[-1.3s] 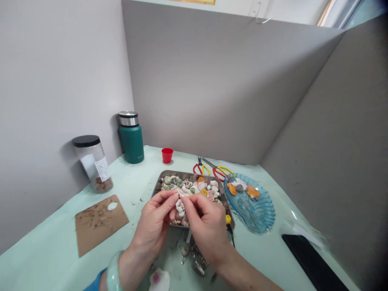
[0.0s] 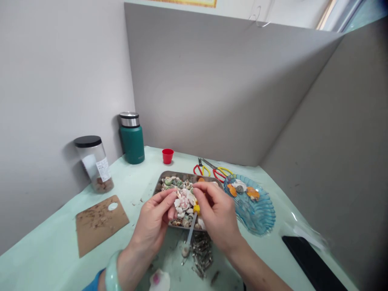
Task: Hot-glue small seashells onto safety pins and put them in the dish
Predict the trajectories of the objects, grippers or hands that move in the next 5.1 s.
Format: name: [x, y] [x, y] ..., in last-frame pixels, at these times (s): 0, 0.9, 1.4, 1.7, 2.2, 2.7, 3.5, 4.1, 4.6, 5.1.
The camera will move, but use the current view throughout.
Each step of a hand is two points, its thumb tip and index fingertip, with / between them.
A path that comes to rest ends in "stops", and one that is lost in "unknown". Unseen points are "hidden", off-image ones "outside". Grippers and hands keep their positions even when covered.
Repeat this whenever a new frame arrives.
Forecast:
small white seashell with safety pin: [178, 192] [179, 194] [180, 193] [181, 195] [181, 195] [183, 195] [182, 195] [181, 196] [177, 192] [188, 192]
right hand: [199, 191]/[193, 191] [195, 194]/[191, 198] [192, 192]/[193, 199] [194, 192]/[193, 197] [193, 196]/[191, 188] [191, 200]/[188, 201] [190, 202]/[186, 204] [189, 203]/[185, 205] [193, 199]/[192, 197] [195, 195]/[190, 196]

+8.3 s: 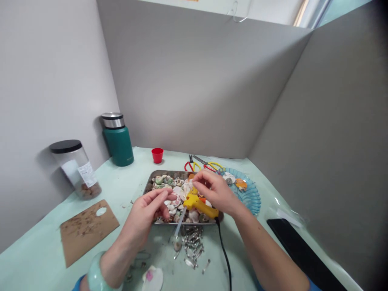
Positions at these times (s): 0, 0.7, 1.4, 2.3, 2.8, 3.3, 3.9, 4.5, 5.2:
small white seashell with safety pin: [192, 183] [234, 182] [239, 184] [235, 185] [235, 186] [235, 188] hidden hidden hidden
left hand: [168, 191]/[173, 191] [174, 198]/[169, 198] [172, 195]/[169, 197] stops
right hand: [197, 183]/[195, 186] [235, 180]/[236, 179] [242, 186]/[243, 183] [236, 187]/[238, 184] [239, 186]/[240, 184] [236, 186]/[238, 184] [246, 182]/[247, 180] [239, 171]/[241, 169] [248, 173]/[250, 170]

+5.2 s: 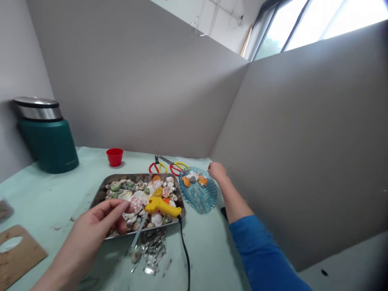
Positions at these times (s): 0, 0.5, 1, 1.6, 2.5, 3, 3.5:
left hand: [129, 203]/[129, 206] [118, 201]/[117, 205] [122, 203]/[120, 210] [130, 202]/[124, 205] [127, 206]/[128, 208] [118, 201]/[113, 207] [117, 200]/[120, 203]
right hand: [208, 171]/[210, 168] [240, 212]/[243, 208] [236, 235]/[244, 215] [240, 224]/[240, 211] unknown

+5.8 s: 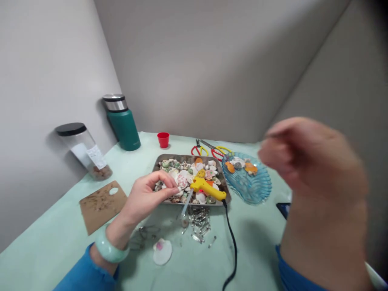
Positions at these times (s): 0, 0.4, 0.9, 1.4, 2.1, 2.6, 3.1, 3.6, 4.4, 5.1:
white scallop shell with pink speckles: [173, 174] [173, 174] [173, 174] [173, 174] [173, 174] [173, 174] [178, 173] [183, 172] [179, 171] [181, 174]
left hand: [178, 189]/[171, 192] [177, 187]/[176, 191] [171, 176]/[174, 181] [171, 178]/[170, 181] [170, 179]/[180, 174] [168, 176]/[169, 179] [173, 176]/[172, 177] [182, 173]/[180, 179] [178, 174]/[182, 177] [177, 175]/[177, 175]

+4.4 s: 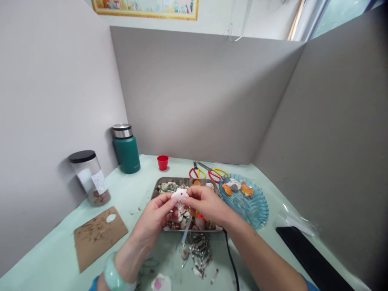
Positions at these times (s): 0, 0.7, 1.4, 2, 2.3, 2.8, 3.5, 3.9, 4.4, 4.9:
white scallop shell with a pink patch: hidden hidden hidden [177, 192] [180, 201] [180, 198] [176, 198] [175, 199] [177, 194] [181, 197]
left hand: [180, 198]/[182, 200] [178, 199]/[178, 199] [175, 196]/[179, 196] [174, 187]/[172, 187] [178, 195]/[172, 194] [178, 198]/[178, 188] [176, 196]/[175, 194] [173, 197]/[174, 191] [173, 192]/[176, 192] [175, 194]/[181, 196]
right hand: [182, 201]/[187, 205] [185, 201]/[192, 207] [201, 188]/[199, 192] [201, 190]/[197, 188] [191, 203]/[183, 197] [186, 199]/[183, 189] [179, 202]/[180, 204] [179, 204]/[178, 206] [184, 202]/[182, 202] [185, 194]/[185, 194]

